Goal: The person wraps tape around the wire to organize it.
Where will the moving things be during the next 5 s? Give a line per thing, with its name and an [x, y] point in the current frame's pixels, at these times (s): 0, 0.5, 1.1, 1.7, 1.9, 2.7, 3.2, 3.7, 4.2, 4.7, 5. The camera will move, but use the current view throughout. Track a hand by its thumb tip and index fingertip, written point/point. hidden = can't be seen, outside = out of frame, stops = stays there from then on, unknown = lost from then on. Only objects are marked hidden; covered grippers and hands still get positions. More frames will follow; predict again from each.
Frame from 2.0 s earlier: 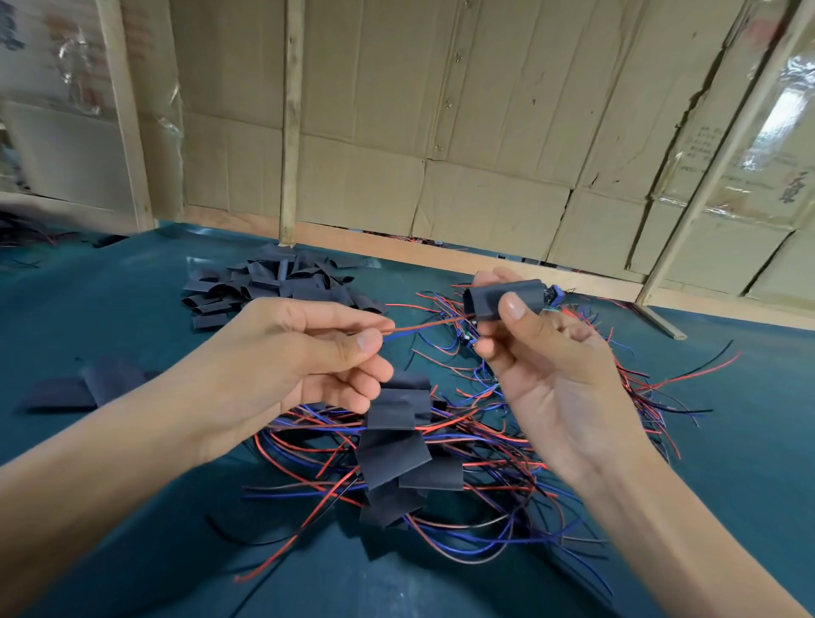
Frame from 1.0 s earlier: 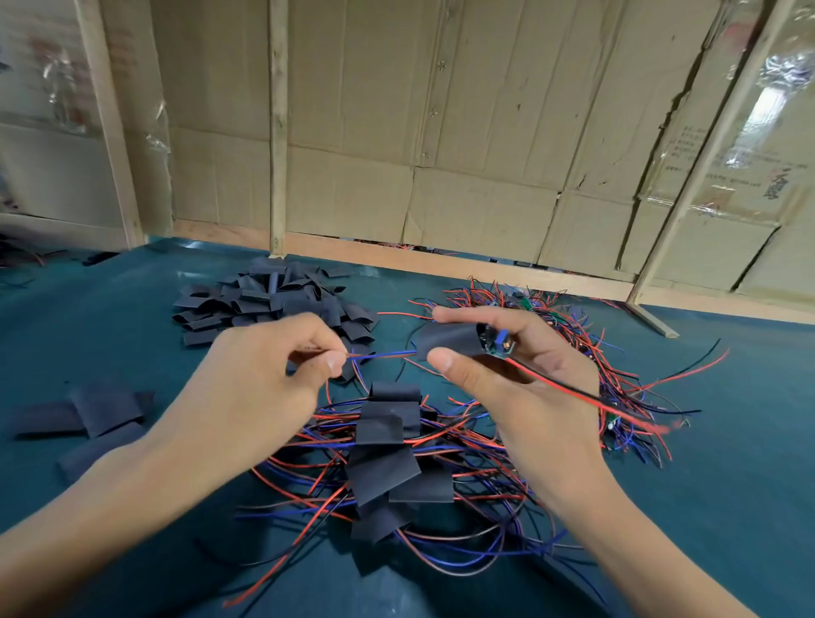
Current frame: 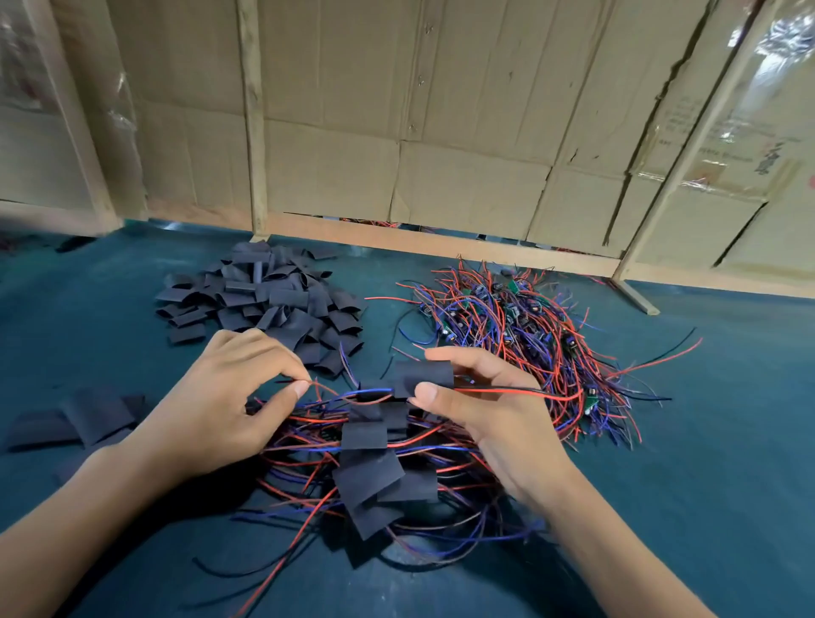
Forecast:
black heat-shrink sleeve: [422, 378] [437, 397] stops
small circuit board with wires: [427, 380] [437, 397] stops
black heat-shrink sleeve: hidden hidden [247, 331] [333, 251] hidden hidden hidden [381, 297] [391, 280] [405, 257] [376, 249]
small circuit board with wires: hidden hidden [446, 329] [512, 231] [481, 287] [474, 317] [436, 314] [437, 283] [416, 276] [452, 278] [472, 279]
left hand: [304, 385]/[303, 390] [263, 330]/[264, 315] [269, 328]/[266, 326] [342, 228]/[357, 225] [435, 237]/[422, 236] [410, 319]/[393, 327] [400, 316]/[394, 326] [394, 329]/[444, 195] [392, 288]/[420, 207] [406, 262]/[411, 236] [378, 252]/[382, 231]
right hand: [418, 397]/[422, 358] [547, 315]/[538, 303] [450, 339]/[460, 351] [511, 232]/[506, 230] [482, 303]/[479, 289] [468, 316]/[469, 333] [428, 312]/[434, 332] [436, 278]/[431, 291] [430, 287]/[402, 285] [433, 265]/[433, 251] [466, 293]/[452, 270]

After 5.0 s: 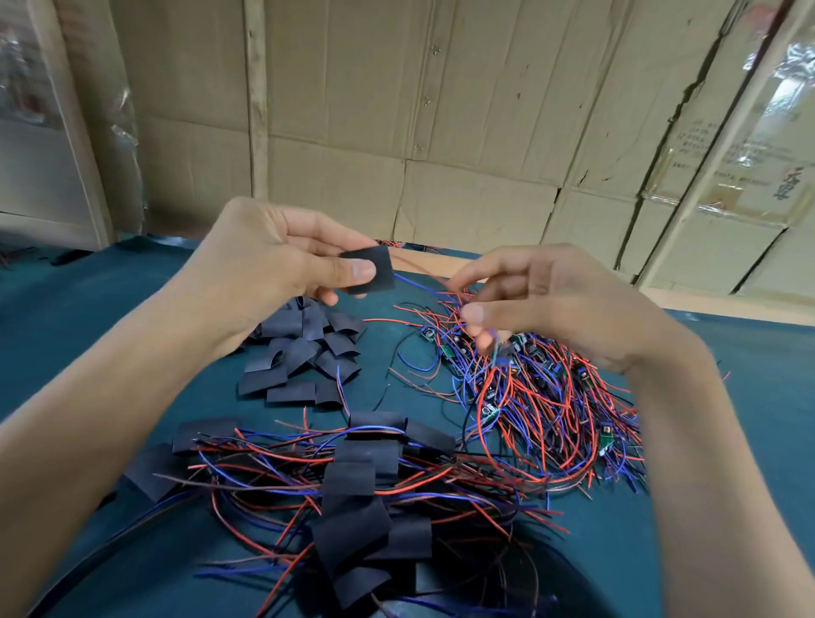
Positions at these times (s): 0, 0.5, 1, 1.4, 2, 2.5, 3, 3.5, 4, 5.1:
black heat-shrink sleeve: [367, 269] [352, 261] [351, 295] [369, 298] [370, 310] [379, 309] [382, 323] [380, 438] [364, 448] [364, 448]
small circuit board with wires: [474, 303] [510, 294] [454, 286] [406, 300] [406, 298] [405, 302] [393, 323] [382, 441] [364, 448] [364, 448]
black heat-shrink sleeve: hidden hidden hidden hidden hidden hidden hidden hidden [302, 357] [401, 295]
small circuit board with wires: hidden hidden hidden hidden hidden hidden hidden hidden [430, 333] [509, 208]
left hand: [369, 272]/[375, 249] [350, 272]/[358, 251] [359, 295]/[372, 267] [381, 301]/[397, 276] [397, 334]/[433, 289] [415, 330]/[441, 228] [404, 337]/[430, 234] [393, 462]/[418, 417] [312, 368]/[311, 332] [411, 328]/[420, 273]
right hand: [467, 320]/[452, 293] [517, 305]/[498, 299] [452, 313]/[426, 280] [423, 325]/[419, 295] [424, 318]/[416, 290] [414, 321]/[407, 296] [413, 337]/[413, 298] [503, 305]/[503, 300] [452, 330]/[435, 325] [526, 207]/[522, 175]

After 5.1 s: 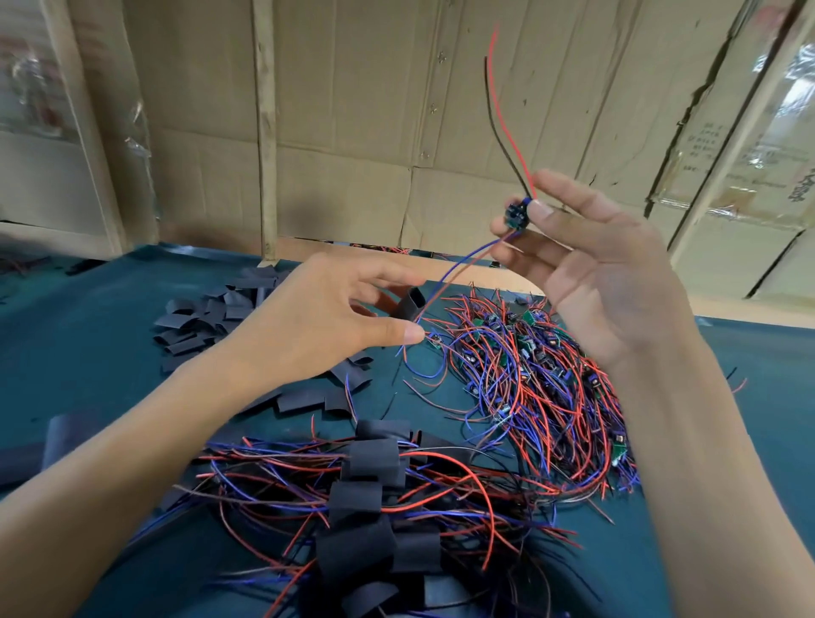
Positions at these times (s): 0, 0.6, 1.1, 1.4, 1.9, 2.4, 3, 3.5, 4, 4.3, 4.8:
black heat-shrink sleeve: [409, 303] [405, 322] [413, 324] [412, 324] [417, 296] [392, 274] [398, 325] [376, 422] stops
small circuit board with wires: [517, 215] [569, 191] [558, 202] [566, 206] [424, 269] [428, 267] [410, 323] [376, 422] stops
black heat-shrink sleeve: hidden hidden hidden hidden hidden hidden hidden hidden hidden [273, 414] [314, 370]
small circuit board with wires: hidden hidden hidden hidden hidden hidden hidden hidden hidden [495, 361] [537, 247]
left hand: [419, 337]/[427, 281] [410, 356]/[420, 304] [413, 361]/[428, 310] [411, 361]/[432, 311] [438, 333]/[436, 249] [426, 305]/[414, 197] [426, 355]/[447, 267] [410, 356]/[395, 358] [314, 417]/[328, 383] [303, 405]/[328, 364] [275, 376]/[299, 360]
right hand: [534, 214]/[530, 182] [583, 190]/[585, 160] [575, 198]/[575, 164] [582, 201]/[579, 162] [437, 273]/[433, 222] [430, 290]/[431, 233] [449, 285]/[436, 285] [525, 316]/[527, 323] [509, 439]/[488, 424] [494, 377]/[492, 357] [537, 240]/[532, 241]

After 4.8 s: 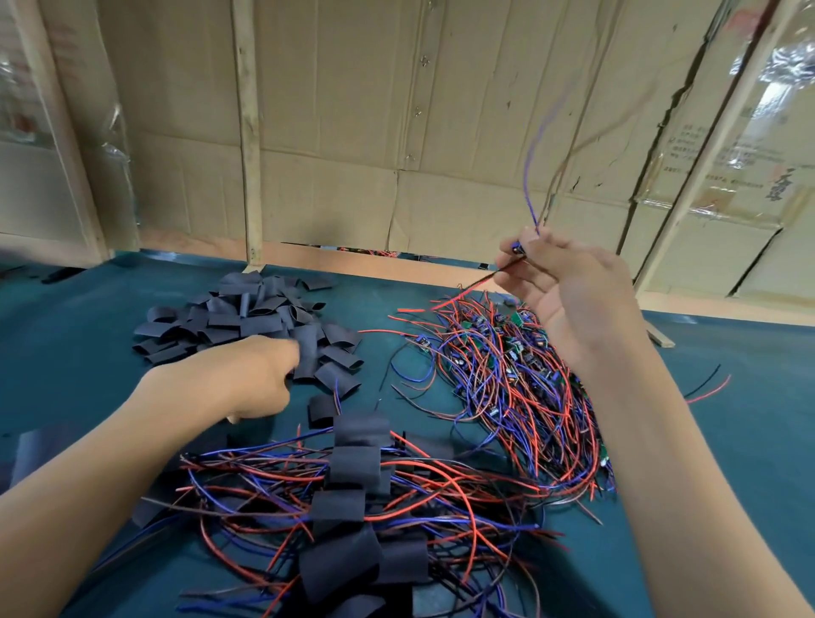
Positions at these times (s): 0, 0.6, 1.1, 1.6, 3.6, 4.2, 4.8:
black heat-shrink sleeve: [298, 376] [363, 301] [372, 309] [372, 304] hidden [356, 429] [356, 429]
small circuit board with wires: [521, 248] [568, 194] [540, 196] [539, 206] [375, 306] [356, 429] [356, 429]
left hand: [259, 384]/[284, 367] [407, 325]/[385, 220] [423, 330]/[412, 214] [418, 324]/[400, 212] [387, 316]/[409, 218] [371, 351]/[372, 356] [349, 400]/[323, 388]
right hand: [521, 241]/[516, 243] [574, 187]/[564, 179] [548, 183]/[531, 179] [547, 193]/[531, 192] [378, 324]/[361, 316] [497, 378]/[493, 383] [519, 362]/[512, 344]

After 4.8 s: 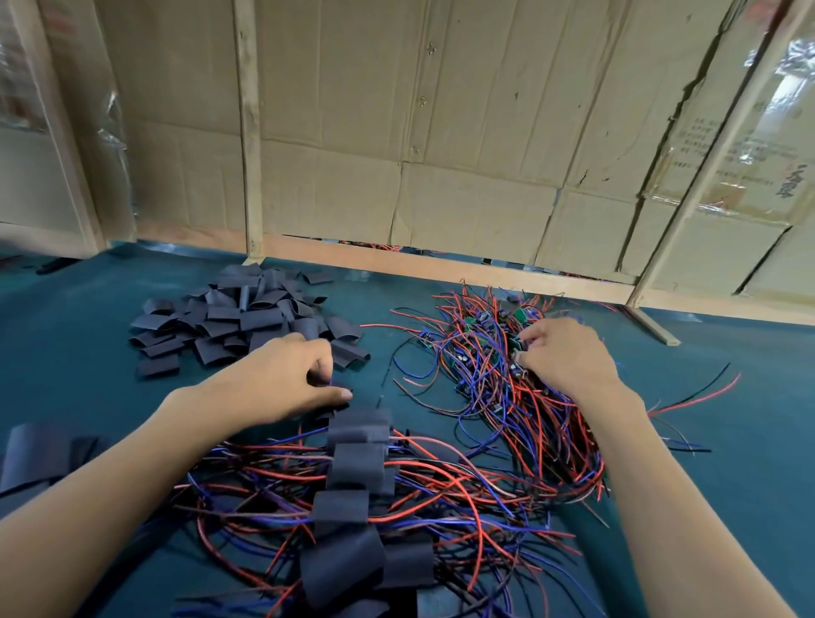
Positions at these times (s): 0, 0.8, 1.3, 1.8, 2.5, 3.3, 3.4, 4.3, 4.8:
black heat-shrink sleeve: [318, 380] [227, 393] [206, 406] [321, 416] [329, 430] [310, 502] [319, 512] [322, 506] [347, 474]
small circuit board with wires: [520, 361] [521, 346] [582, 183] [479, 381] [483, 413] [476, 444] [456, 451] [441, 457] [469, 432]
left hand: [351, 396]/[325, 384] [278, 359]/[292, 331] [257, 374]/[263, 338] [328, 446]/[337, 376] [338, 474]/[360, 429] [406, 539]/[396, 449] [407, 536]/[405, 435] [407, 545]/[383, 482] [389, 497]/[386, 470]
right hand: [524, 359]/[517, 341] [528, 336]/[526, 352] [587, 195]/[587, 184] [478, 399]/[475, 369] [459, 432]/[487, 426] [451, 452]/[423, 412] [451, 450]/[423, 422] [442, 461]/[423, 460] [473, 444]/[455, 429]

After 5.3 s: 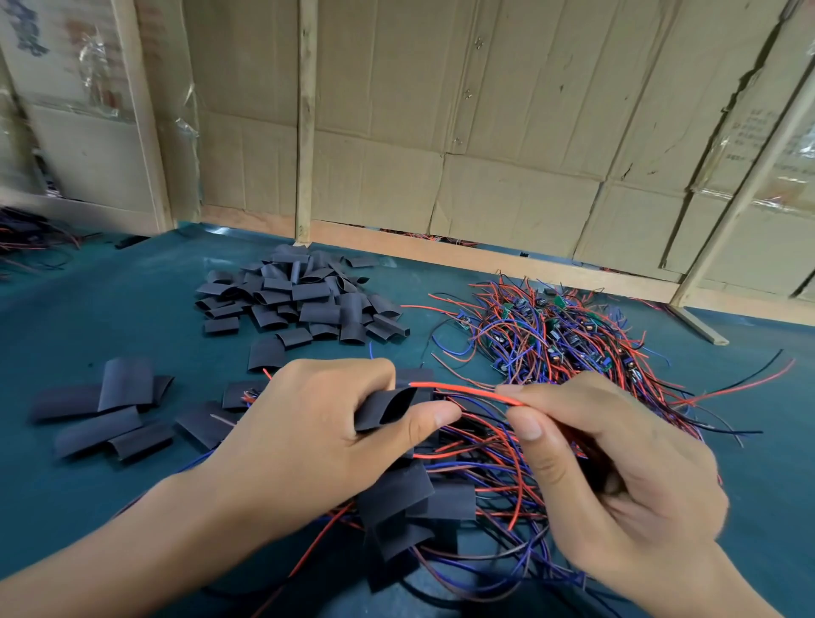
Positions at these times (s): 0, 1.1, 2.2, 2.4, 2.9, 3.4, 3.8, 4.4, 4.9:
black heat-shrink sleeve: [385, 408] [418, 444] [412, 406] [412, 415] [409, 424] [419, 442] [420, 443] [438, 399] [426, 395]
small circuit board with wires: [528, 406] [492, 464] [434, 413] [434, 428] [435, 434] [442, 452] [435, 451] [446, 405] [426, 395]
left hand: [460, 412]/[346, 416] [373, 436]/[361, 427] [408, 372]/[368, 404] [413, 371]/[383, 404] [405, 414]/[372, 437] [419, 403]/[388, 438] [415, 446]/[387, 446] [478, 457]/[459, 369] [178, 339]/[126, 330]
right hand: [503, 396]/[482, 411] [436, 420]/[452, 453] [434, 443]/[420, 422] [434, 452]/[434, 457] [439, 464]/[454, 477] [438, 485]/[462, 493] [430, 494]/[456, 489] [490, 400]/[495, 411] [565, 389]/[576, 370]

